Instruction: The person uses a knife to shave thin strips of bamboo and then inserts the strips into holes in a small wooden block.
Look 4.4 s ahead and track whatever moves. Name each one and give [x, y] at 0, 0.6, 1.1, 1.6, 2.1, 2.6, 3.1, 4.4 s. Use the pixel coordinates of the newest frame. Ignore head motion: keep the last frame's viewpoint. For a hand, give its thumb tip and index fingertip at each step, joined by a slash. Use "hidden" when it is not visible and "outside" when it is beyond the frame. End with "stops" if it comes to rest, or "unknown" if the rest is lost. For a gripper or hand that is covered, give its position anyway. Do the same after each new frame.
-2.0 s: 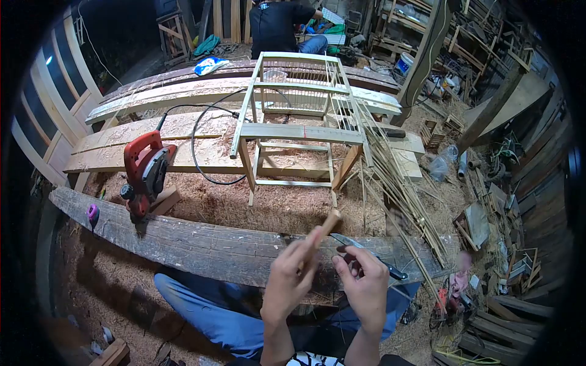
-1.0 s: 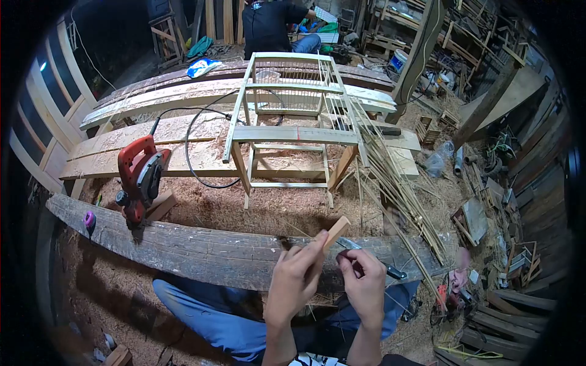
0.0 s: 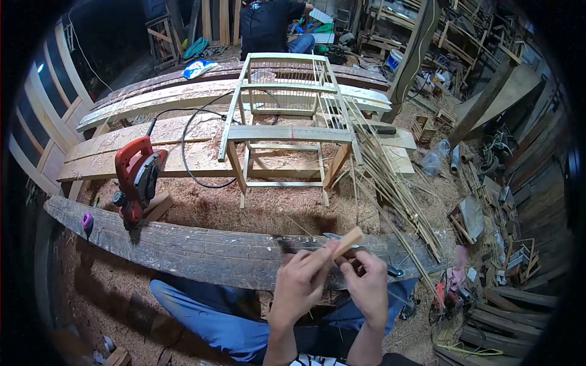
small wooden block: [335, 250] [313, 241] [318, 245] [307, 237] [300, 237] [331, 249] [318, 243] [286, 242]
thin bamboo strip: [336, 256] [330, 256] [326, 256] [319, 252] [324, 254] [332, 256] [325, 255] [291, 250]
left hand: [326, 265]/[334, 236] [308, 258]/[312, 230] [313, 263]/[319, 232] [302, 252]/[307, 231] [296, 252]/[301, 229] [320, 266]/[330, 240] [309, 258]/[316, 234] [288, 262]/[284, 234]
right hand: [340, 258]/[345, 255] [331, 259]/[334, 257] [331, 259]/[333, 255] [324, 255]/[325, 249] [328, 259]/[329, 255] [334, 258]/[332, 252] [329, 259]/[330, 256] [295, 259]/[296, 253]

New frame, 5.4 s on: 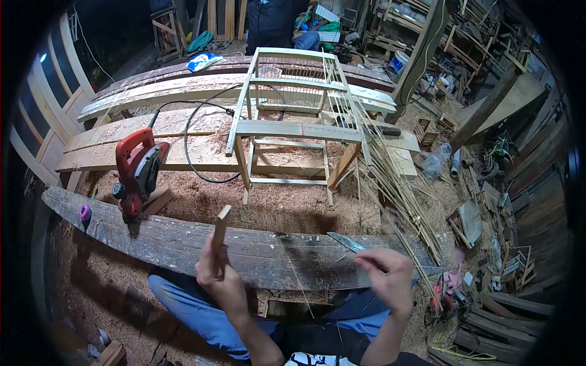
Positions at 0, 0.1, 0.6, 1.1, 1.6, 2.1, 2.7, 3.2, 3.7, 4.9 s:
small wooden block: [218, 238] [222, 238] [272, 267] [264, 271] stops
black-handled knife: [365, 253] [365, 253] [365, 253] [365, 253] [371, 254] [378, 253] [346, 262] [346, 261] [349, 259] [345, 265]
thin bamboo strip: [353, 255] [369, 250] [349, 248] [353, 257] [343, 226] [338, 224] [351, 232] [368, 208] [372, 207] [349, 210]
left hand: [220, 249]/[211, 233] [223, 246]/[217, 231] [288, 269]/[279, 251] [335, 263]/[338, 253] [326, 247]/[327, 244] [331, 245]/[333, 245] [332, 257]/[332, 250] [331, 261]/[334, 247] [332, 260]/[334, 246] [332, 264]/[339, 248]
right hand: [359, 260]/[361, 254] [372, 253]/[374, 249] [354, 249]/[358, 246] [349, 260]/[351, 254] [369, 260]/[379, 243] [379, 261]/[385, 250] [343, 270]/[355, 260] [345, 270]/[357, 258] [347, 270]/[359, 258] [351, 271]/[365, 264]

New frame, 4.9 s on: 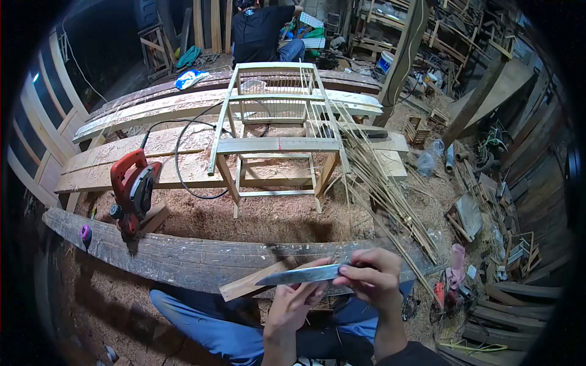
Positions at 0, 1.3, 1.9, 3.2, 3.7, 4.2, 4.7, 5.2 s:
black-handled knife: [329, 272] [343, 248] [335, 258] [343, 250] [328, 270] [332, 264] [332, 267] [360, 246]
thin bamboo strip: [331, 218] [320, 220] [327, 227] [331, 213] [356, 217] [359, 225] [363, 227] [341, 232]
left hand: [317, 272]/[324, 255] [309, 261]/[311, 257] [311, 265]/[308, 258] [313, 263]/[313, 256] [316, 271]/[314, 262] [320, 270]/[312, 270] [325, 271]/[318, 267] [315, 272]/[310, 265]
right hand: [336, 277]/[348, 270] [343, 253]/[355, 244] [340, 262]/[347, 254] [340, 259]/[355, 248] [329, 278]/[343, 267] [329, 274]/[344, 264] [328, 275]/[342, 263] [354, 254]/[370, 245]

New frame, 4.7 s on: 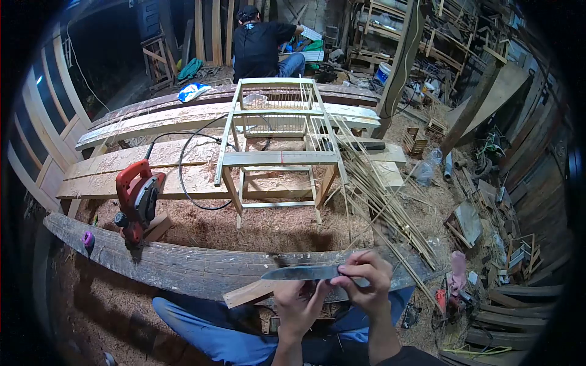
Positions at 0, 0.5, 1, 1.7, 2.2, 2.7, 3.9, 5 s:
black-handled knife: [332, 272] [358, 252] [326, 273] [375, 241] [341, 267] [293, 281] [294, 274] [287, 286]
thin bamboo strip: [361, 234] [340, 240] [353, 237] [336, 241] [316, 242] [291, 261] stops
left hand: [325, 276]/[319, 272] [316, 277]/[311, 271] [310, 280]/[304, 274] [302, 270]/[299, 265] [296, 275]/[291, 275] [282, 287]/[280, 287] [287, 297]/[284, 293] [278, 299]/[276, 291]
right hand: [328, 280]/[341, 268] [353, 260]/[369, 251] [324, 282]/[337, 268] [373, 243]/[382, 242] [341, 269]/[348, 267] [297, 285]/[302, 281] [298, 281]/[305, 278] [289, 288]/[298, 287]

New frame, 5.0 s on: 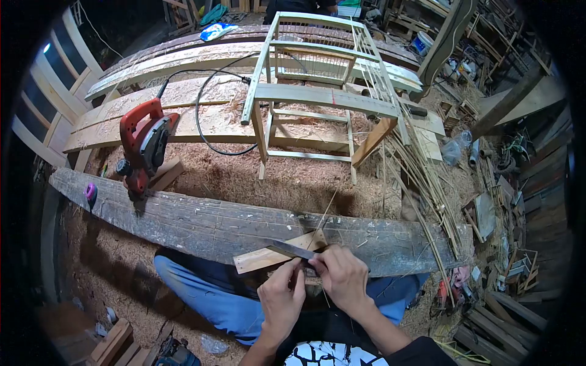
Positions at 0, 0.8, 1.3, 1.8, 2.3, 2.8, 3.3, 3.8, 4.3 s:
black-handled knife: [312, 256] [315, 243] [311, 255] stops
right hand: [314, 258]/[325, 258] [320, 246]/[331, 246] [315, 259]/[325, 258] [315, 258]/[325, 256] [313, 260]/[323, 258] [314, 261]/[324, 258] [314, 257]/[324, 257] [313, 257]/[322, 256] [311, 257]/[319, 253]

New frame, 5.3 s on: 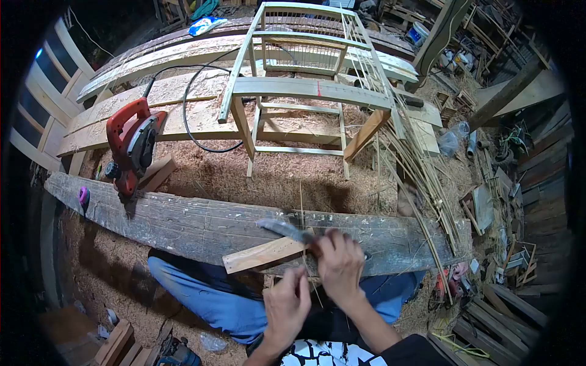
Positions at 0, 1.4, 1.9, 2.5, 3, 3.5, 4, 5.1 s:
black-handled knife: [307, 239] [306, 253] [307, 254] [306, 253] [314, 236] [323, 241] [335, 275] [338, 287]
thin bamboo strip: [303, 233] [308, 223] [308, 223] [307, 224] [309, 243] [315, 230] [344, 236] [349, 241]
left hand: [302, 275]/[299, 271] [297, 268]/[296, 264] [297, 267]/[294, 265] [297, 269]/[294, 266] [311, 285]/[309, 281] [292, 275]/[291, 265] [324, 281]/[331, 263] [322, 295]/[328, 265]
right hand: [317, 245]/[323, 242] [307, 258]/[318, 252] [307, 259]/[318, 253] [306, 257]/[319, 256] [318, 239]/[328, 239] [320, 248]/[333, 240] [325, 285]/[344, 250] [329, 299]/[357, 250]

